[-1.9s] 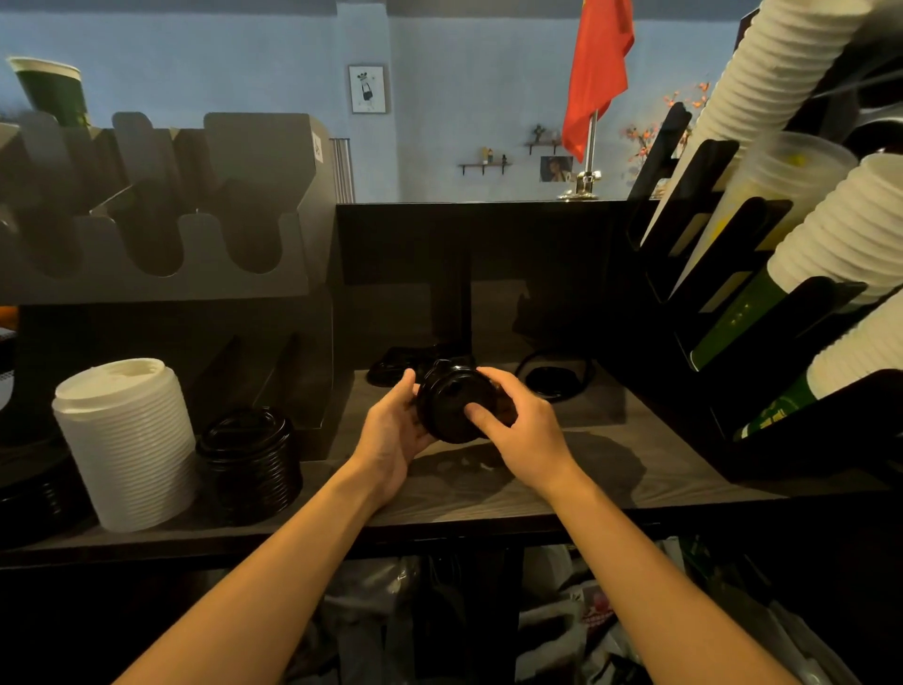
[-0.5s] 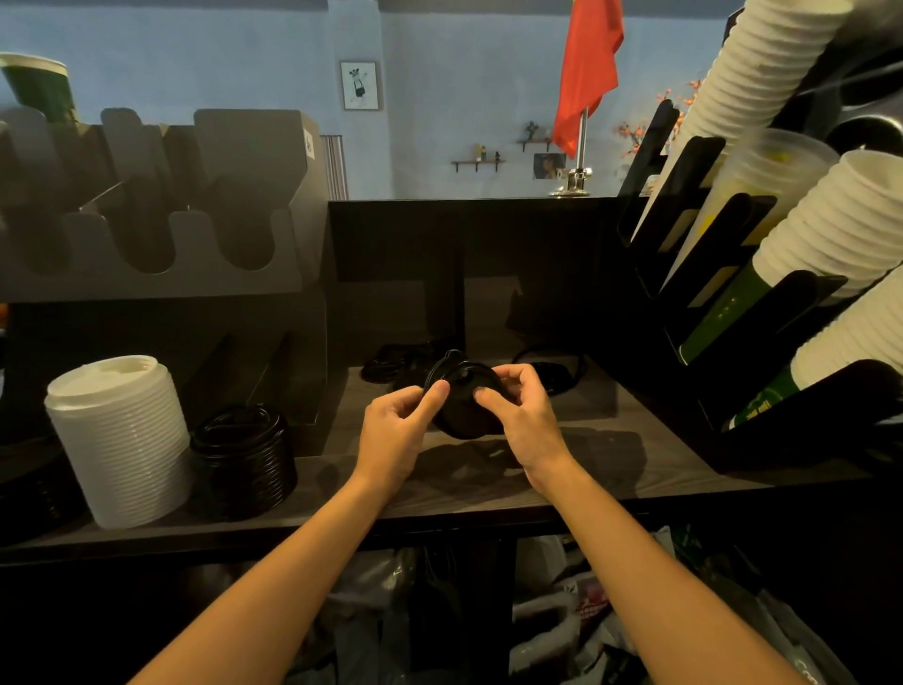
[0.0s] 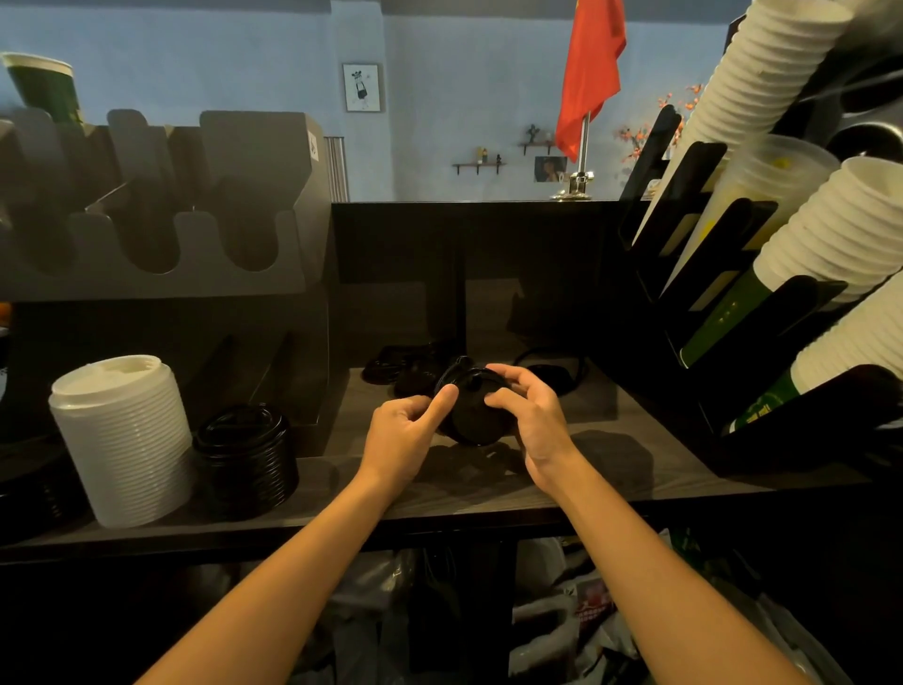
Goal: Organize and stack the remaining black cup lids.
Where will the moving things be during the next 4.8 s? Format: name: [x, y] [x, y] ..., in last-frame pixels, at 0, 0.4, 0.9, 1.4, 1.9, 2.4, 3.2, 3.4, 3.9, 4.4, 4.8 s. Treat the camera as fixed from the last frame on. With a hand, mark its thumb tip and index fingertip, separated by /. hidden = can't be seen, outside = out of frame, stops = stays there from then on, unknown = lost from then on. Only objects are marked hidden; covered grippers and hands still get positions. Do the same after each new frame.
stack of black cup lids: [473, 404] [465, 410] [444, 407] [430, 419] [416, 402] [424, 424] [426, 431] [430, 432] [432, 423] [444, 417] [452, 412]
black cup lid: hidden hidden [490, 409] [482, 412] [486, 389] [437, 396] [445, 413] [451, 413] [446, 413] hidden hidden
left hand: [451, 388]/[458, 415] [458, 405]/[446, 381] [437, 403]/[428, 383] [422, 397]/[415, 387] [409, 389]/[400, 383] [398, 382]/[422, 389] [416, 398]/[426, 388] [424, 395]/[434, 386] [403, 392]/[427, 385] [437, 410]/[430, 376] [453, 403]/[446, 392]
right hand: [486, 392]/[486, 368] [473, 401]/[479, 370] [501, 376]/[503, 363] [468, 430]/[497, 399] [475, 397]/[520, 349] [453, 423]/[458, 372] [441, 455]/[443, 387] [439, 426]/[449, 378] [446, 433]/[444, 387] [465, 404]/[472, 380] [475, 396]/[478, 372]

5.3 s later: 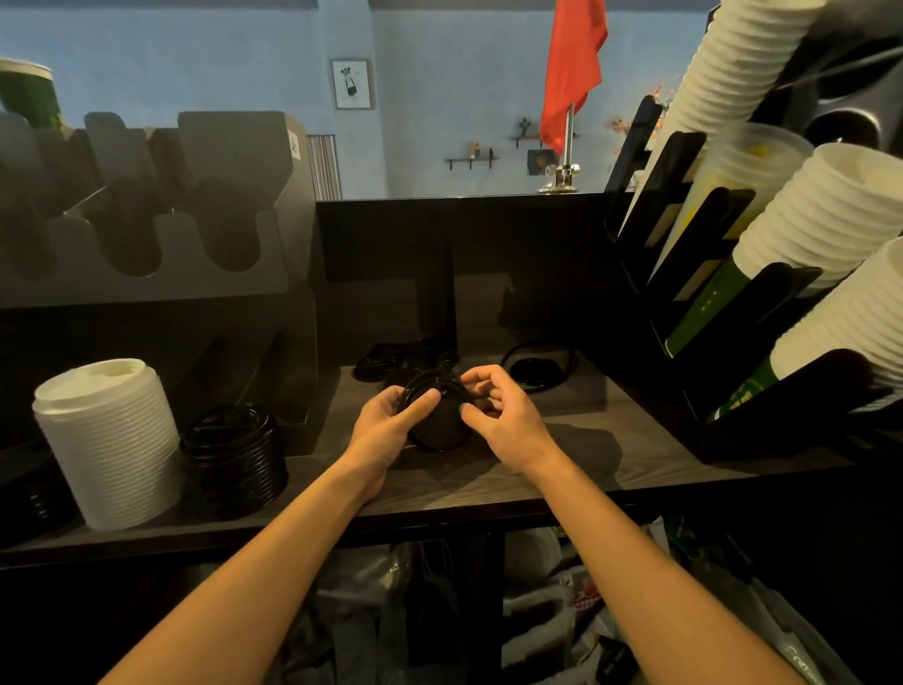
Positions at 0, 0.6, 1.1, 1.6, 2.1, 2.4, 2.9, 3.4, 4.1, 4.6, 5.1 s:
stack of black cup lids: [437, 411] [423, 392] [412, 387] [425, 383] [421, 386] [425, 387] [419, 391] [419, 401] [437, 400] [443, 398] [447, 398]
black cup lid: hidden [481, 405] [482, 387] [473, 383] [463, 391] [465, 388] [454, 390] [445, 403] [446, 402] hidden hidden
left hand: [437, 392]/[432, 395] [429, 377]/[415, 369] [417, 376]/[402, 368] [436, 379]/[428, 376] [426, 365]/[423, 373] [436, 376]/[431, 376] [419, 368]/[423, 372] [415, 373]/[416, 375] [409, 362]/[425, 374] [448, 389]/[442, 380] [447, 384]/[444, 380]
right hand: [460, 404]/[460, 379] [465, 418]/[496, 383] [458, 397]/[506, 359] [442, 405]/[488, 363] [438, 419]/[473, 363] [441, 416]/[476, 360] [441, 423]/[458, 353] [429, 434]/[432, 367] [449, 402]/[460, 372] [453, 398]/[464, 369] [455, 386]/[467, 369]

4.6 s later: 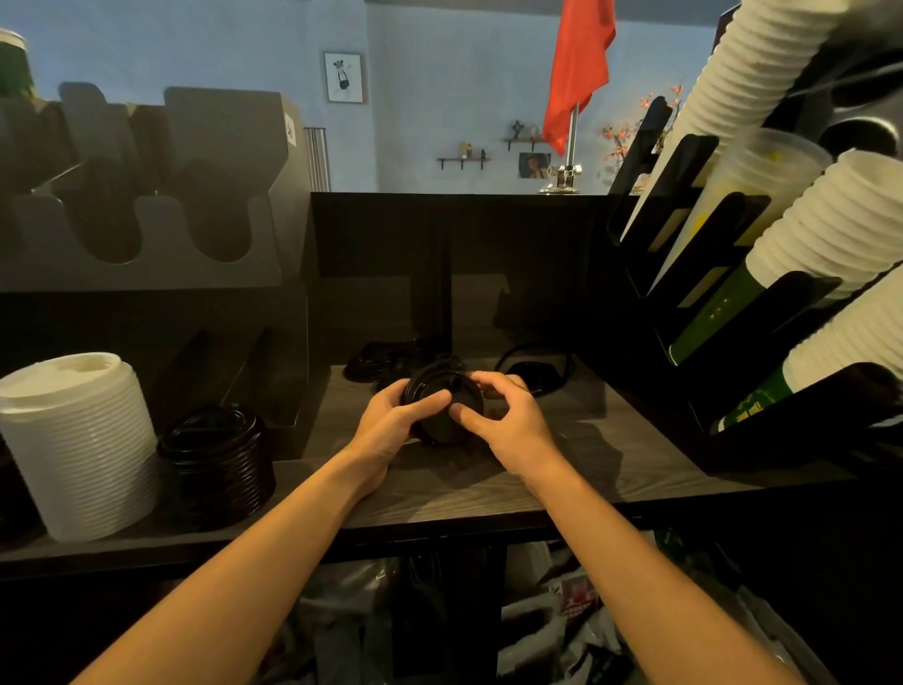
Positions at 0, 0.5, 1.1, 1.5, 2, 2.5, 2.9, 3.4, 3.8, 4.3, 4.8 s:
stack of black cup lids: [443, 403] [447, 403] [424, 391] [441, 375] [442, 376] [379, 369] [368, 360] [372, 361] [396, 362] [400, 367] [400, 377]
black cup lid: [535, 376] [535, 376] [535, 376] [514, 365] [513, 362] [449, 352] [508, 413] stops
black cup lid: hidden hidden hidden hidden hidden hidden hidden hidden hidden [446, 378] [465, 377]
left hand: [449, 393]/[442, 383] [448, 388]/[444, 384] [430, 372]/[420, 369] [450, 358]/[436, 358] [451, 358]/[435, 358] [371, 348]/[347, 357] [354, 344]/[320, 364] [350, 343]/[323, 366] [369, 342]/[355, 369] [380, 343]/[389, 378] [389, 352]/[387, 367]
right hand: [454, 402]/[464, 373] [457, 391]/[468, 372] [495, 378]/[506, 351] [496, 377]/[511, 365] [505, 366]/[519, 364] [444, 383]/[453, 365] [394, 338]/[401, 313] [386, 368]/[385, 354] [423, 372]/[422, 378] [432, 387]/[425, 370] [454, 392]/[446, 353]

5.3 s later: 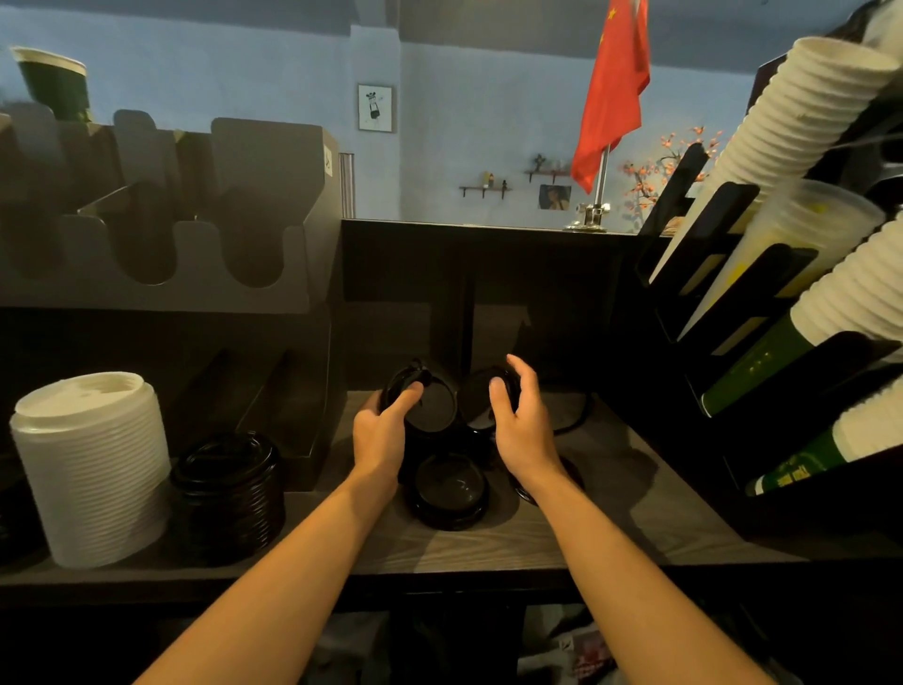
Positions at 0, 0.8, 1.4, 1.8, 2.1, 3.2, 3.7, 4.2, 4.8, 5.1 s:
stack of black cup lids: [420, 404] [421, 396] [431, 391] [433, 392] [440, 388] [444, 393] [402, 399] [396, 402] [418, 401] [421, 399]
black cup lid: [487, 400] [471, 391] [467, 392] [465, 388] [466, 380] hidden hidden hidden hidden hidden
black cup lid: hidden hidden hidden hidden hidden hidden [479, 417] [467, 415] [458, 384] [462, 379]
left hand: [428, 378]/[403, 383] [428, 375]/[409, 375] [429, 374]/[423, 375] [422, 381]/[430, 374] [420, 379]/[436, 372] [438, 379]/[439, 376] [400, 378]/[379, 395] [397, 378]/[380, 399] [422, 383]/[403, 393] [425, 377]/[406, 390]
right hand: [496, 377]/[507, 351] [484, 382]/[492, 379] [487, 383]/[487, 374] [484, 383]/[484, 370] [479, 390]/[484, 360] [457, 396]/[473, 371] [471, 418]/[474, 391] [469, 405]/[478, 405] [462, 393]/[464, 383] [465, 393]/[490, 363]

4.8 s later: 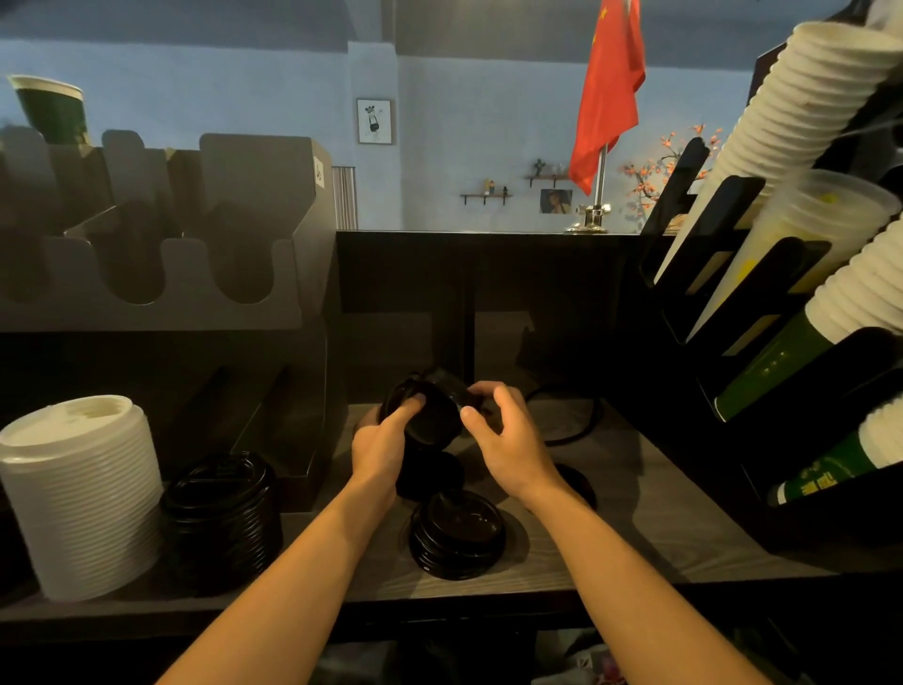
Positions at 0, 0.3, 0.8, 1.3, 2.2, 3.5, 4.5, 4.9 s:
stack of black cup lids: [419, 414] [422, 412] [430, 414] [438, 425] [457, 410] [388, 442] [426, 447] [423, 450]
black cup lid: [459, 395] [463, 391] [461, 410] [456, 420] [458, 408] hidden hidden hidden
black cup lid: [461, 525] [461, 525] [461, 525] [461, 525] [461, 525] [488, 469] [441, 441] [437, 444]
left hand: [422, 396]/[404, 406] [425, 390]/[407, 403] [407, 370]/[393, 395] [413, 374]/[430, 404] [459, 402]/[442, 391] [373, 414]/[371, 432] [428, 436]/[422, 434] [421, 438]/[416, 437]
right hand: [463, 405]/[465, 395] [467, 405]/[492, 373] [469, 403]/[483, 376] [464, 401]/[461, 377] [473, 389]/[481, 375] [453, 488]/[481, 425] [402, 466]/[450, 400] [404, 463]/[444, 399]

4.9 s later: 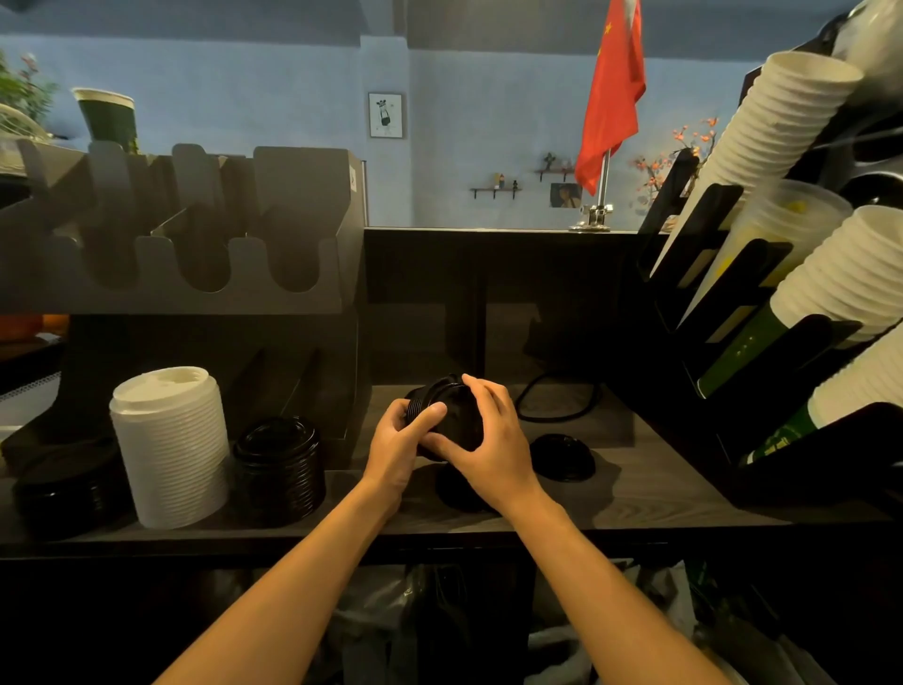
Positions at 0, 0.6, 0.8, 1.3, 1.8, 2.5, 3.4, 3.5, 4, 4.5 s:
stack of black cup lids: [443, 417] [450, 418] [455, 416] [435, 393] [338, 373] outside [29, 424] [33, 423] [55, 446] [53, 458]
left hand: [441, 406]/[436, 407] [436, 393]/[437, 399] [441, 392]/[437, 397] [423, 381]/[425, 383] [335, 370]/[325, 348] outside outside outside [7, 414]/[35, 431] outside/[55, 439]
right hand: [428, 425]/[461, 375] [465, 406]/[467, 380] [466, 405]/[470, 384] [453, 395]/[463, 362] [360, 376]/[376, 337] outside/[42, 353] outside/[39, 366] outside/[39, 365] outside/[50, 409] outside/[62, 412]

